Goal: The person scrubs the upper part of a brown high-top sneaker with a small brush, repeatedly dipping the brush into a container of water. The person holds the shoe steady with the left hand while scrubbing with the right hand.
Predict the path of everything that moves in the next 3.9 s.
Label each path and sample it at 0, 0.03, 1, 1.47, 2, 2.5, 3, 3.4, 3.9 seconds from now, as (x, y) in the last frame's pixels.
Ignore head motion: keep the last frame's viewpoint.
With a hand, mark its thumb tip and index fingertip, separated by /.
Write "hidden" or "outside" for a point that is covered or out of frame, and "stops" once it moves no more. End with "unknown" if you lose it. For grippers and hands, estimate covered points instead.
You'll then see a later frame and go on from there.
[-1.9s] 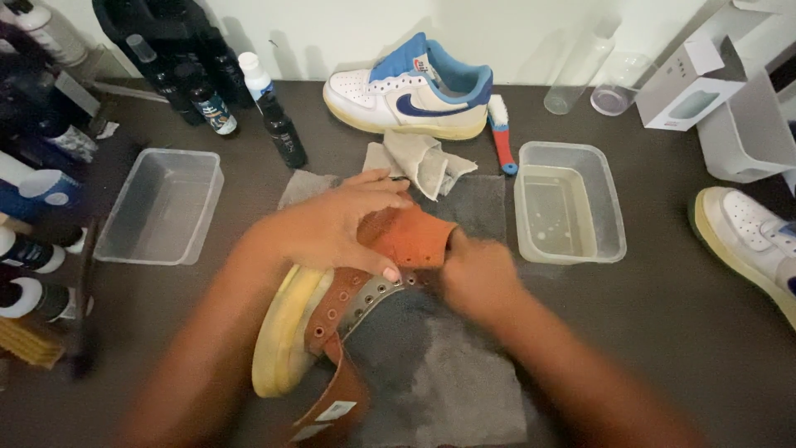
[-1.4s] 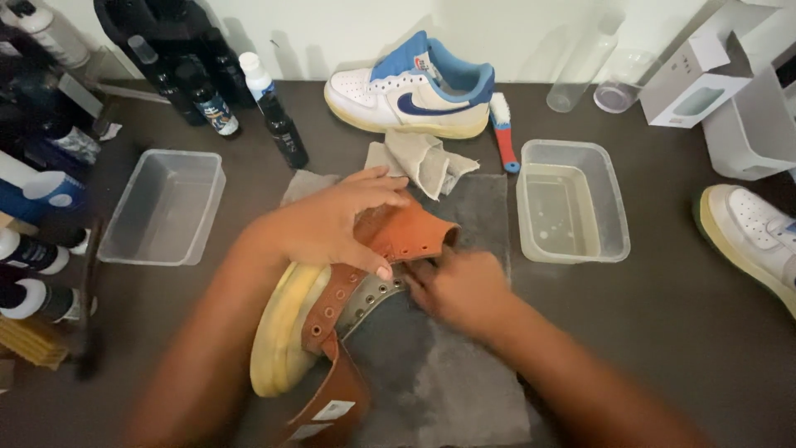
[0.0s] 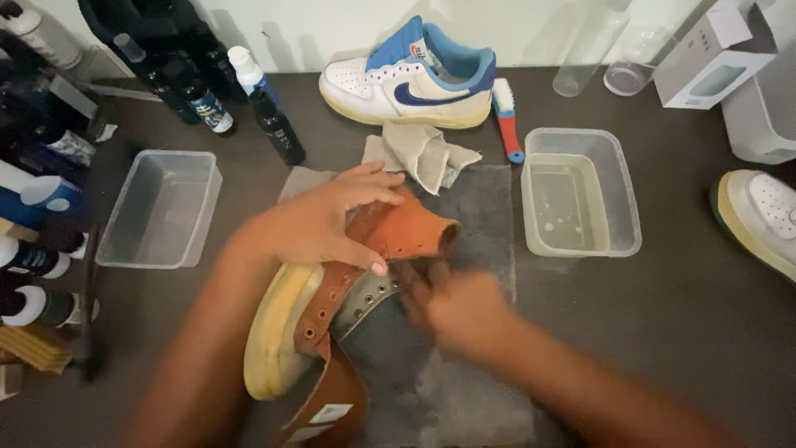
wooden scrub brush: (418, 270) (417, 271) (634, 218) (606, 199) (576, 196) (570, 199) (573, 200) (578, 198) (611, 184)
left hand: (385, 278)/(403, 206) (383, 277)/(401, 206) (381, 276)/(400, 201) (393, 283)/(410, 207) (395, 283)/(410, 208) (393, 282)/(410, 208) (396, 279)/(410, 206) stops
right hand: (402, 297)/(406, 271) (406, 298)/(413, 276) (650, 250)/(674, 208) (615, 238)/(644, 204) (583, 229)/(603, 197) (573, 231)/(588, 200) (574, 230)/(585, 200) (588, 218)/(597, 196) (618, 225)/(642, 197)

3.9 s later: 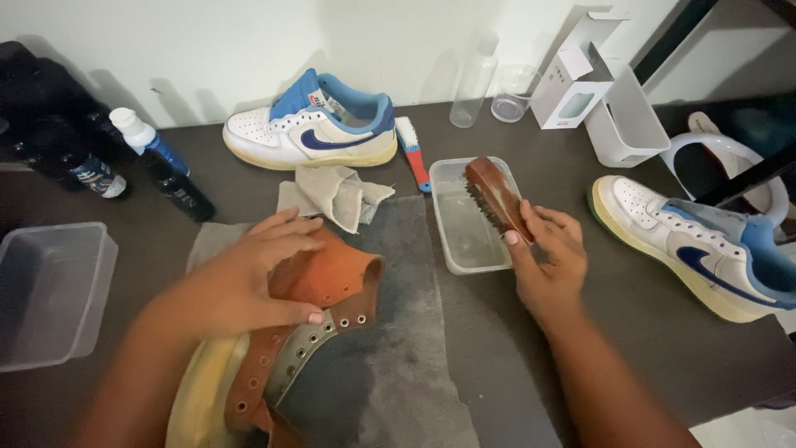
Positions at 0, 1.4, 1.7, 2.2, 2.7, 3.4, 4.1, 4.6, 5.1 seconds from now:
wooden scrub brush: (499, 199) (499, 202) (504, 197) (519, 195) (511, 197) (504, 198) stops
right hand: (510, 234)/(524, 207) (515, 243)/(531, 205) (515, 241)/(533, 209) (524, 244)/(546, 210) (522, 245)/(541, 212) (518, 246)/(534, 212) stops

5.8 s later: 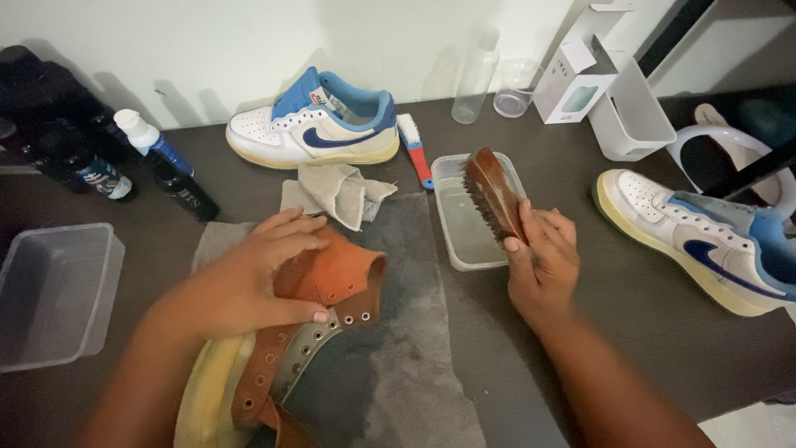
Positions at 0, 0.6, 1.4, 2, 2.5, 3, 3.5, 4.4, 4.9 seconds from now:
brown high-top sneaker: (272, 341) (273, 341) (271, 341) (267, 330) (262, 330) (263, 330) (262, 325) stops
wooden scrub brush: (495, 197) (495, 196) (493, 196) (438, 294) (367, 305) (381, 272) (373, 273) (382, 271) (380, 266)
left hand: (325, 320)/(333, 246) (326, 317)/(334, 243) (327, 318)/(332, 245) (318, 290)/(328, 239) (312, 282)/(314, 253) (315, 290)/(314, 251) (307, 282)/(312, 246) (309, 279)/(307, 243) (302, 277)/(307, 242)
right hand: (511, 241)/(526, 206) (512, 240)/(525, 206) (510, 239)/(525, 205) (474, 332)/(474, 287) (391, 326)/(377, 301) (373, 290)/(374, 279) (361, 299)/(374, 296) (379, 296)/(379, 278) (375, 289)/(376, 273)

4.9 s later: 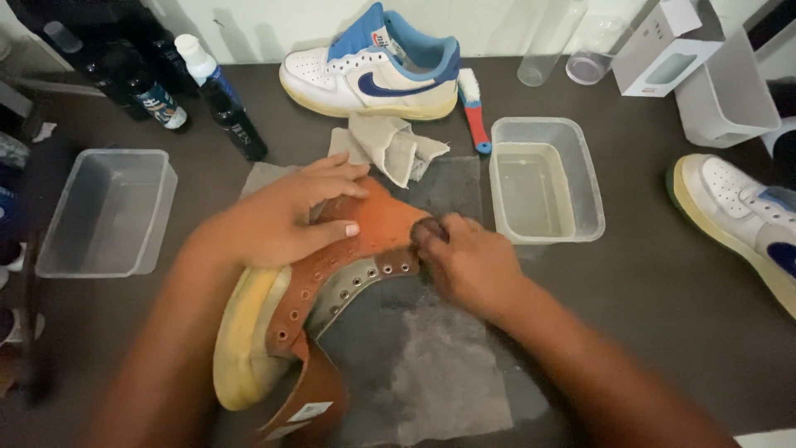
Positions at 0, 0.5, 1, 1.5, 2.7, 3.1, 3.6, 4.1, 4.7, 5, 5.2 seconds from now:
brown high-top sneaker: (308, 275) (311, 274) (309, 274) (307, 273) (308, 279) (305, 278) (318, 296) (310, 297) (304, 301) (305, 302) (298, 299)
wooden scrub brush: (429, 233) (422, 232) (426, 227) (420, 230) (443, 234) (427, 236) (432, 246) (422, 227) (390, 233) hidden hidden
left hand: (355, 234)/(361, 198) (356, 231)/(357, 197) (356, 228)/(364, 201) (347, 221)/(363, 198) (347, 226)/(364, 210) (346, 226)/(355, 200) (382, 304)/(389, 214) (375, 225)/(414, 203) (373, 228)/(405, 208) (372, 231)/(397, 204) (371, 224)/(393, 197)
right hand: (422, 257)/(424, 240) (420, 249)/(422, 244) (426, 246)/(416, 242) (416, 249)/(419, 247) (453, 256)/(430, 237) (434, 257)/(414, 239) (434, 254)/(421, 248) (445, 243)/(408, 228) (385, 256)/(379, 236) (364, 240)/(375, 250) (373, 245)/(380, 253)

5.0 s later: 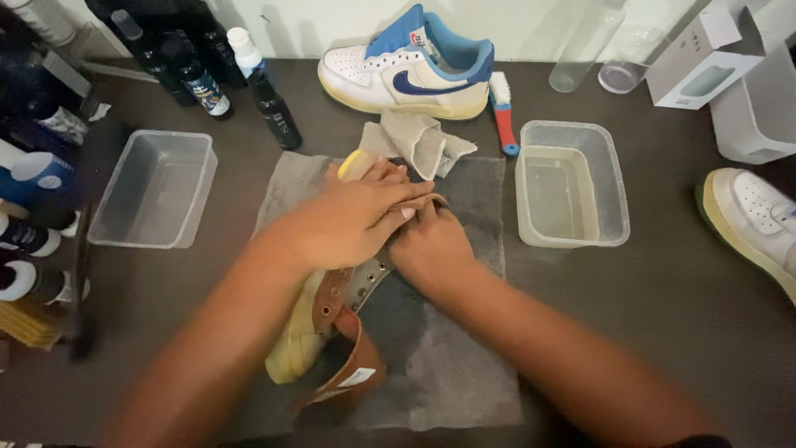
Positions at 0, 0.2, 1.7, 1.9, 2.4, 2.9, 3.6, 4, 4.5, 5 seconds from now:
wooden scrub brush: hidden hidden hidden (377, 257) hidden hidden hidden hidden (428, 227) (434, 229)
right hand: (397, 220)/(406, 230) (404, 227)/(410, 235) (399, 255)/(408, 264) (383, 281)/(393, 284) (377, 275)/(388, 290) (392, 264)/(402, 276) (393, 296)/(407, 302) (403, 243)/(409, 248) (423, 274)/(434, 274) (438, 260)/(434, 248)

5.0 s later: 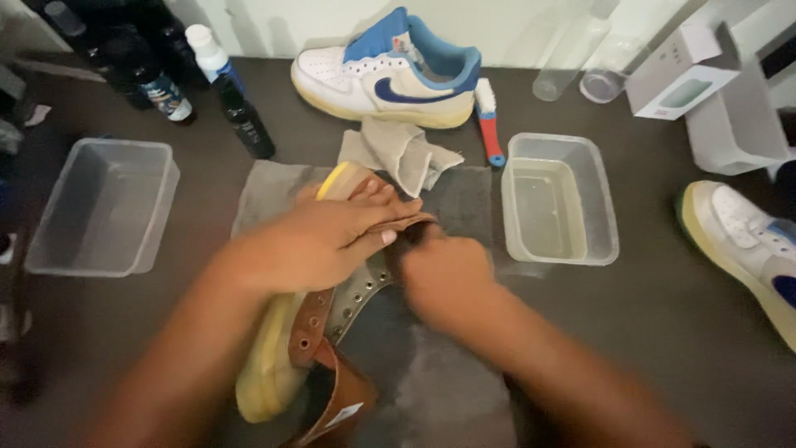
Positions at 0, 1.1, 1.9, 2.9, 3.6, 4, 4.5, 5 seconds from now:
wooden scrub brush: (413, 241) (415, 242) (395, 266) (384, 276) (404, 230) (353, 278) hidden hidden
left hand: (392, 232)/(423, 206) (391, 234)/(415, 217) (383, 235)/(409, 219) (383, 235)/(406, 213) (386, 234)/(413, 213) (389, 225)/(421, 202) (400, 226)/(428, 206) (386, 227)/(422, 202)
right hand: (418, 274)/(414, 262) (408, 270)/(418, 260) (392, 304)/(391, 284) (375, 310)/(371, 287) (391, 265)/(409, 271) (361, 294)/(376, 303) (357, 302)/(372, 316) (367, 272)/(367, 280)

